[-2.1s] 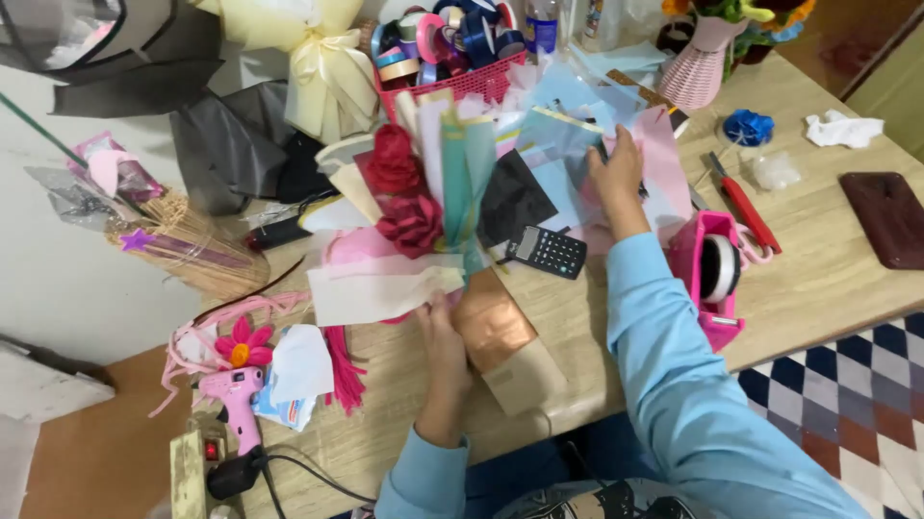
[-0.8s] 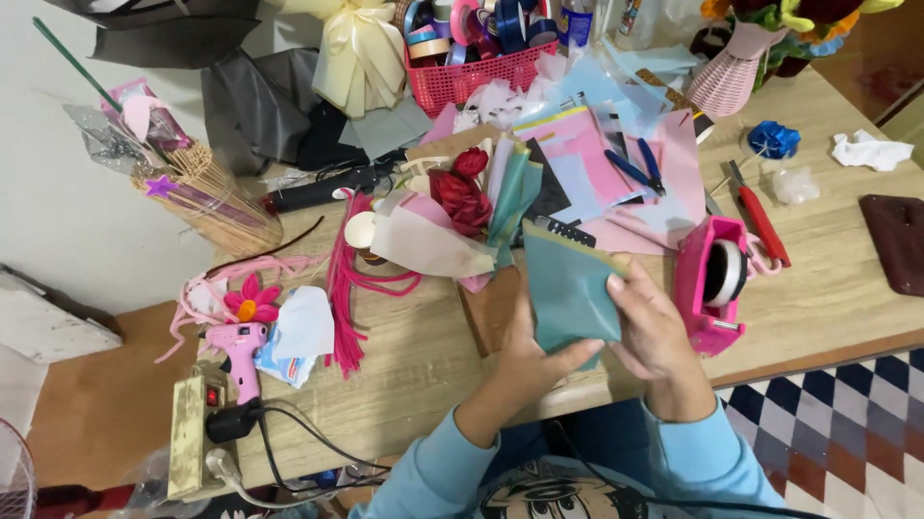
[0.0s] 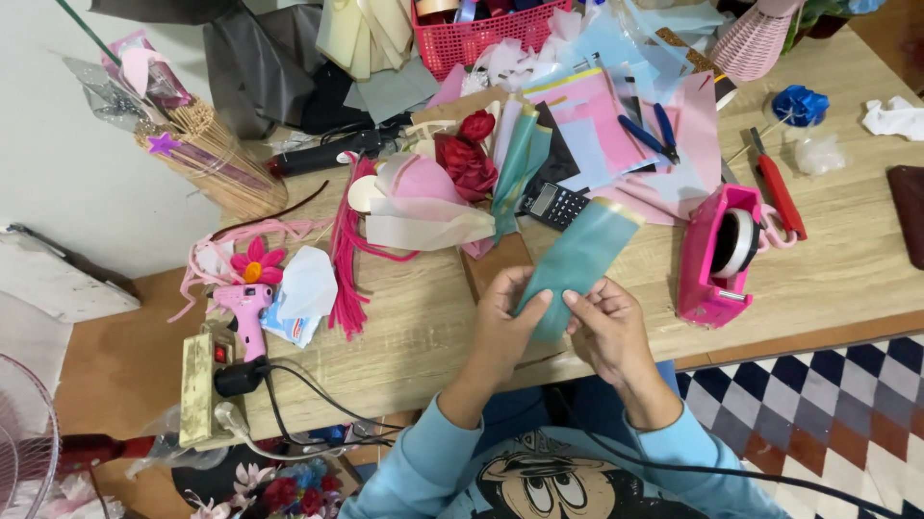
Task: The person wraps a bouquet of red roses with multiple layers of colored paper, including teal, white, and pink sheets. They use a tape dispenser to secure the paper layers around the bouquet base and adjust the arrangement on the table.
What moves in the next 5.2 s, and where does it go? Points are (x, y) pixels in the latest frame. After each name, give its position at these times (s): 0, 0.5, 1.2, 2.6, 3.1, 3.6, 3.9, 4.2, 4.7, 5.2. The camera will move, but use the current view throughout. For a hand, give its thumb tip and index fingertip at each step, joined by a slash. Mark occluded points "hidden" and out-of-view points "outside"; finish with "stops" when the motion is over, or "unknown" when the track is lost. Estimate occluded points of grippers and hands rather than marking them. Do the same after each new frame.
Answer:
teal wrapping paper sheet: (575, 267) (594, 260) (573, 265) (509, 167) (509, 161) (504, 179) (513, 180) (501, 176) (506, 185) (512, 185)
left hand: (546, 290)/(542, 277) (563, 308)/(559, 275) (539, 295)/(521, 283) (471, 235)/(470, 250) (463, 230)/(462, 244) (470, 236)/(471, 242) (471, 233)/(469, 243) (468, 238)/(468, 245) (473, 241)/(468, 249) (472, 243)/(474, 252)
right hand: (567, 297)/(574, 297) (569, 295)/(576, 282) (543, 293)/(535, 288) (491, 204)/(488, 213) (489, 208)/(484, 218) (475, 217)/(471, 221) (472, 214)/(468, 218) (489, 221)/(486, 209) (579, 262)/(598, 237) (487, 307)/(523, 273)

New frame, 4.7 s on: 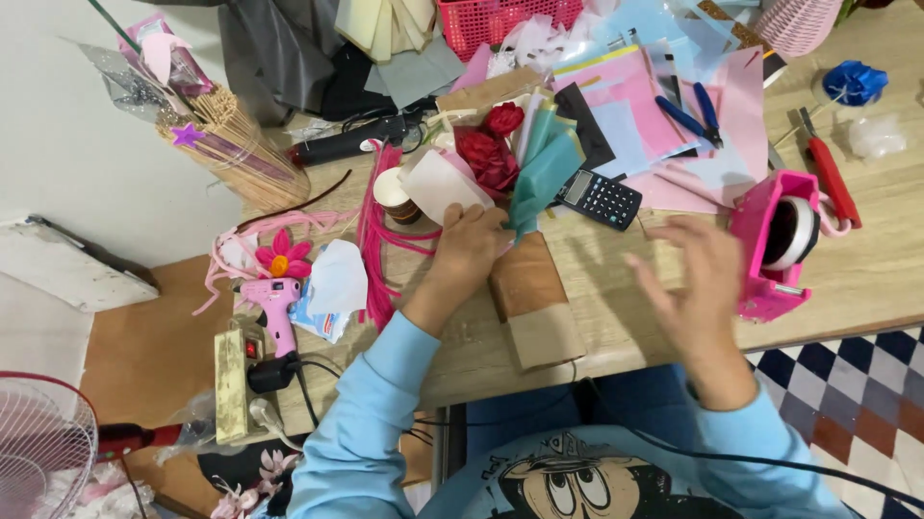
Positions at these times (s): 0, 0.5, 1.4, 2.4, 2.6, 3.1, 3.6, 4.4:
red rose bouquet with brown base: (502, 209) (505, 213) (568, 248) (716, 263) (743, 267) (745, 265) (739, 268) (745, 276)
teal wrapping paper sheet: (543, 176) (548, 176) (595, 172) (746, 198) (772, 205) (768, 202) (761, 204) (782, 182)
left hand: (507, 235)/(502, 243) (505, 236)/(507, 246) (590, 248)/(581, 267) (752, 284)/(751, 297) (780, 289)/(774, 300) (769, 285)/(766, 297) (754, 287)/(768, 275) (782, 249)/(765, 260)
right hand: (630, 260)/(652, 233) (528, 306)/(563, 270) (624, 337)/(636, 273) (825, 339)/(812, 266) (837, 338)/(826, 274) (794, 240)/(806, 224) (778, 293)/(780, 277) (773, 296)/(766, 286)

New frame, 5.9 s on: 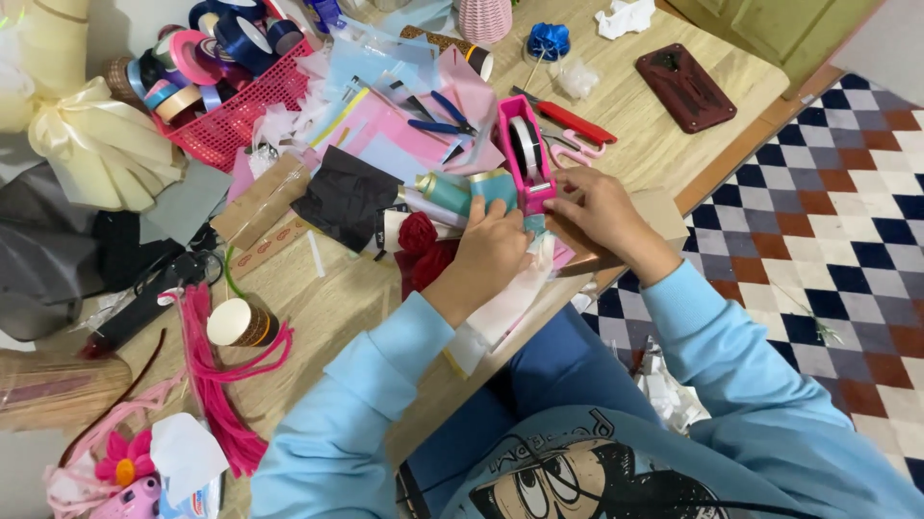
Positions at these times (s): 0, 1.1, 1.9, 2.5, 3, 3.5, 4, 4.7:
teal wrapping paper sheet: (498, 193) (484, 189) (484, 194) (484, 191) (486, 192) (488, 194) (484, 197) (481, 204)
left hand: (527, 259)/(527, 237) (531, 262)/(531, 239) (534, 260)/(533, 235) (532, 259)/(532, 235) (532, 256)/(531, 235) (542, 289)/(532, 235) (548, 277)/(533, 238) (550, 281)/(531, 241)
right hand: (545, 205)/(546, 177) (523, 180)/(535, 190) (548, 223)/(554, 233) (569, 330)/(566, 334) (547, 310)/(553, 317) (556, 312)/(561, 319) (557, 315)/(560, 316) (565, 323)/(568, 320)

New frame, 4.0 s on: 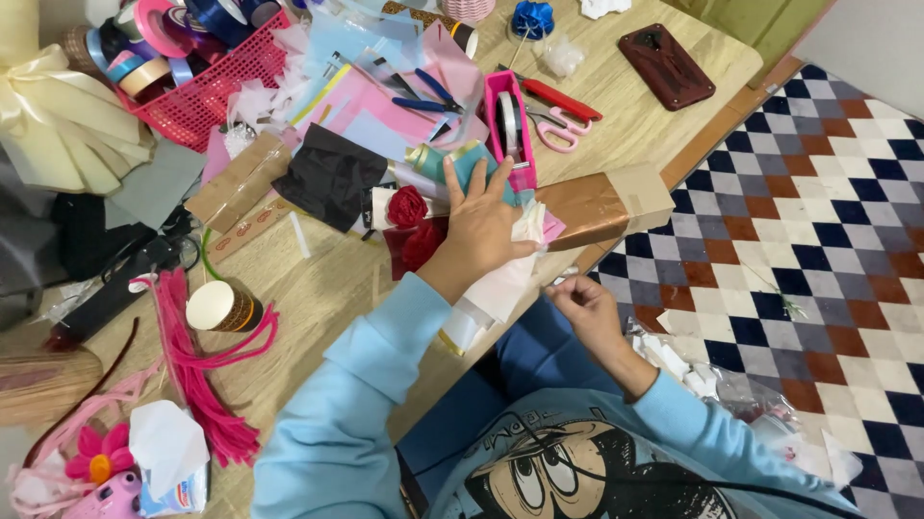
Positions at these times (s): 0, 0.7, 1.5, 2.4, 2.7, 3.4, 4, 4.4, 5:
red rose bouquet with brown base: (498, 228) (499, 227) (514, 248) (519, 253) (528, 263) (524, 264) (523, 263) (523, 264) (514, 265)
teal wrapping paper sheet: (474, 167) (470, 175) (485, 192) (492, 192) (493, 199) (495, 201) (494, 200) (498, 202) (494, 211)
pink tape dispenser: (508, 130) (508, 130) (508, 130) (508, 130) (508, 130) (508, 130) (508, 130) (508, 130) (525, 163)
left hand: (539, 247)/(523, 209) (541, 251)/(521, 212) (552, 278)/(534, 244) (550, 280)/(536, 243) (555, 293)/(540, 252) (553, 293)/(540, 256) (551, 290)/(542, 254) (549, 291)/(543, 253) (547, 296)/(536, 256)
right hand: (546, 287)/(550, 289) (555, 294)/(559, 291) (574, 325)/(579, 319) (556, 317)/(560, 315) (565, 336)/(569, 334) (547, 307)/(550, 305) (551, 287)/(557, 274) (547, 376)/(556, 373) (548, 222)/(544, 199)

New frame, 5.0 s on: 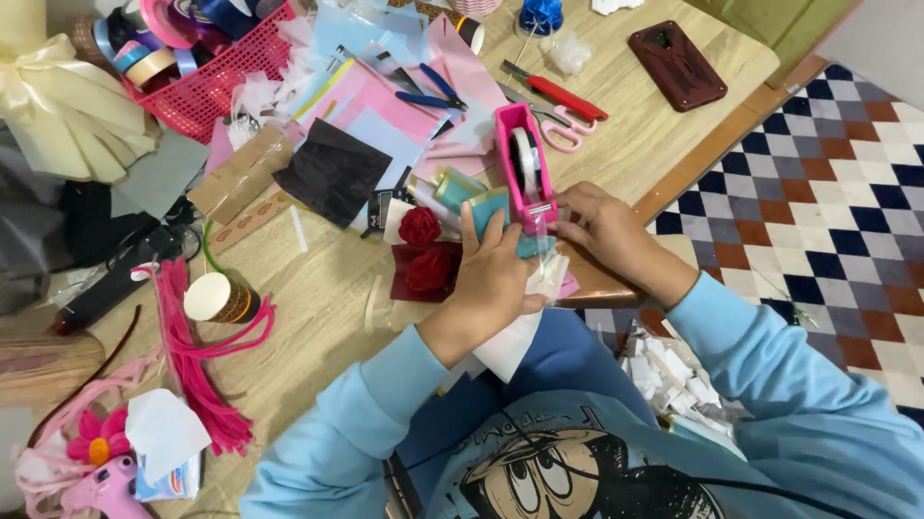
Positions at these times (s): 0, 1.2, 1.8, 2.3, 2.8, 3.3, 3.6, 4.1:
teal wrapping paper sheet: (494, 215) (491, 217) (490, 211) (482, 208) (475, 204) (470, 205) (465, 208) (453, 214)
pink tape dispenser: (525, 167) (516, 145) stops
left hand: (545, 303)/(536, 261) (545, 296)/(533, 259) (544, 299)/(534, 257) (545, 267)/(534, 245) (539, 272)/(522, 243) (538, 272)/(519, 244) (533, 277)/(518, 249) (536, 268)/(512, 227)
right hand: (548, 228)/(545, 204) (554, 287)/(539, 227) (555, 277)/(549, 268) (556, 278)/(548, 273) (548, 270)/(552, 270) (538, 274)/(543, 242) (541, 276)/(546, 251) (530, 280)/(533, 253)

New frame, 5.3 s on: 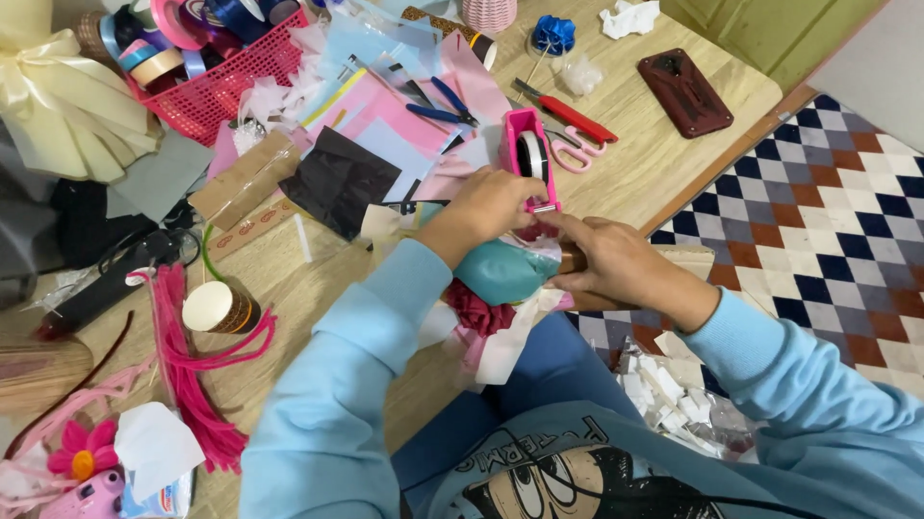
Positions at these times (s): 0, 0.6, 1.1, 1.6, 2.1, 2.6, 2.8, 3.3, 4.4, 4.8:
red rose bouquet with brown base: (520, 283) (523, 291) (525, 296) (528, 293) (525, 294) (528, 296) (526, 295) (532, 301) (403, 280) (391, 338)
teal wrapping paper sheet: (505, 270) (504, 290) (509, 293) (512, 292) (514, 293) (513, 295) (512, 295) (519, 302) (471, 288) (395, 363)
pink tape dispenser: (530, 160) (530, 163) (532, 168) (533, 165) (532, 167) (533, 167) (533, 168) (528, 169) (542, 218) (542, 218)
left hand: (530, 221)/(543, 203) (529, 220)/(549, 194) (545, 220)/(552, 188) (545, 218)/(552, 189) (545, 223)/(547, 199) (545, 222)/(545, 199) (547, 223)/(544, 201) (534, 254)/(544, 204) (487, 322)/(468, 306) (467, 386)/(439, 356)
right hand: (554, 285)/(541, 216) (557, 302)/(540, 230) (560, 305)/(545, 235) (560, 300)/(543, 233) (560, 299)/(544, 237) (562, 299)/(545, 239) (561, 302)/(544, 239) (560, 316)/(540, 244) (498, 348)/(539, 270) (543, 393)/(494, 359)

